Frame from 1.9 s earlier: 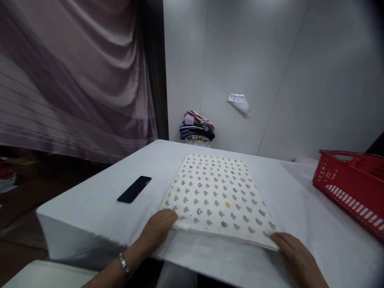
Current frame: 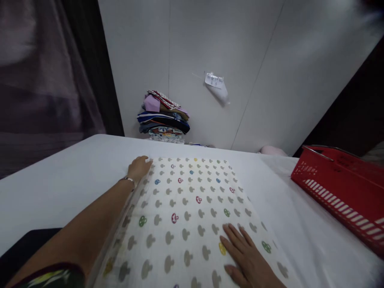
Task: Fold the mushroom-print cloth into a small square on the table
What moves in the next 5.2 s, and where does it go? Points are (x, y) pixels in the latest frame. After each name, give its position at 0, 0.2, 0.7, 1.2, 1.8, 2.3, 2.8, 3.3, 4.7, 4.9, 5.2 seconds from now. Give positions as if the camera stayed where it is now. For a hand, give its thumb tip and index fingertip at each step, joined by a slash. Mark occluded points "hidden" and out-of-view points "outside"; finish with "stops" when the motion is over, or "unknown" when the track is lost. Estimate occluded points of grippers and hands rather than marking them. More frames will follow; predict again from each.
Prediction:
white mushroom-print cloth: (191, 216) (191, 220) (199, 239) (202, 243) (208, 251) (213, 276) (210, 266) (197, 202) (196, 195) (198, 197) (232, 218)
left hand: (151, 162)/(149, 161) (155, 182)/(155, 177) outside outside outside outside outside (155, 173)/(149, 175) (143, 195)/(132, 193) (143, 200)/(131, 202) (168, 231)/(156, 225)
right hand: (229, 267)/(221, 240) (229, 268)/(221, 238) outside/(285, 271) outside outside outside outside/(315, 273) (233, 176)/(233, 177) unknown

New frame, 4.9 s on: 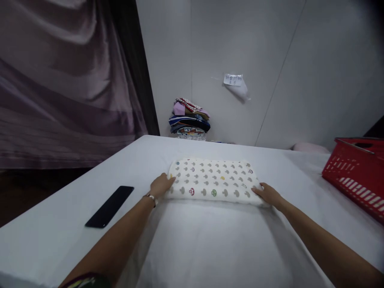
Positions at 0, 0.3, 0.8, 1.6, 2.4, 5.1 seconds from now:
white mushroom-print cloth: (214, 181) (241, 199) (239, 210) (247, 216) (236, 207) (227, 208)
left hand: (174, 177)/(167, 178) (190, 197)/(183, 194) (185, 217)/(179, 213) (181, 236)/(174, 245) (188, 181)/(184, 181) (199, 180)/(192, 173)

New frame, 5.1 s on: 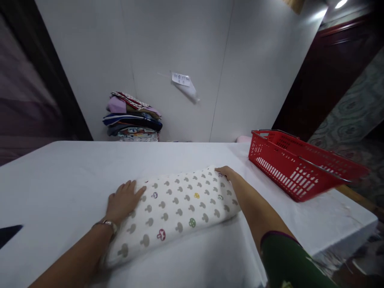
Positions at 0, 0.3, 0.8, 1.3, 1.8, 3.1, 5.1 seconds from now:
white mushroom-print cloth: (178, 208) (180, 207) (179, 207) (178, 206) (182, 205) (179, 207) (190, 208)
left hand: (143, 188)/(135, 182) (143, 189)/(139, 180) (144, 190)/(141, 182) (135, 187)/(136, 183) (138, 181)/(138, 183) (152, 179)/(153, 175) (119, 236)/(110, 232)

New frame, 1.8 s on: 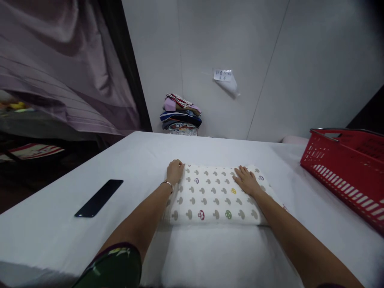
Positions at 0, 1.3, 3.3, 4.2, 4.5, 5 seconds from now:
white mushroom-print cloth: (216, 194) (214, 195) (225, 199) (222, 196) (220, 197) (194, 197)
left hand: (183, 166)/(183, 167) (193, 166)/(194, 162) (172, 202)/(166, 198) (233, 219)/(229, 203) (216, 179)/(221, 179) (167, 181)/(187, 179)
right hand: (235, 177)/(235, 170) (225, 167)/(224, 168) (270, 201)/(273, 201) (275, 197)/(272, 201) (264, 179)/(258, 179) (178, 201)/(177, 192)

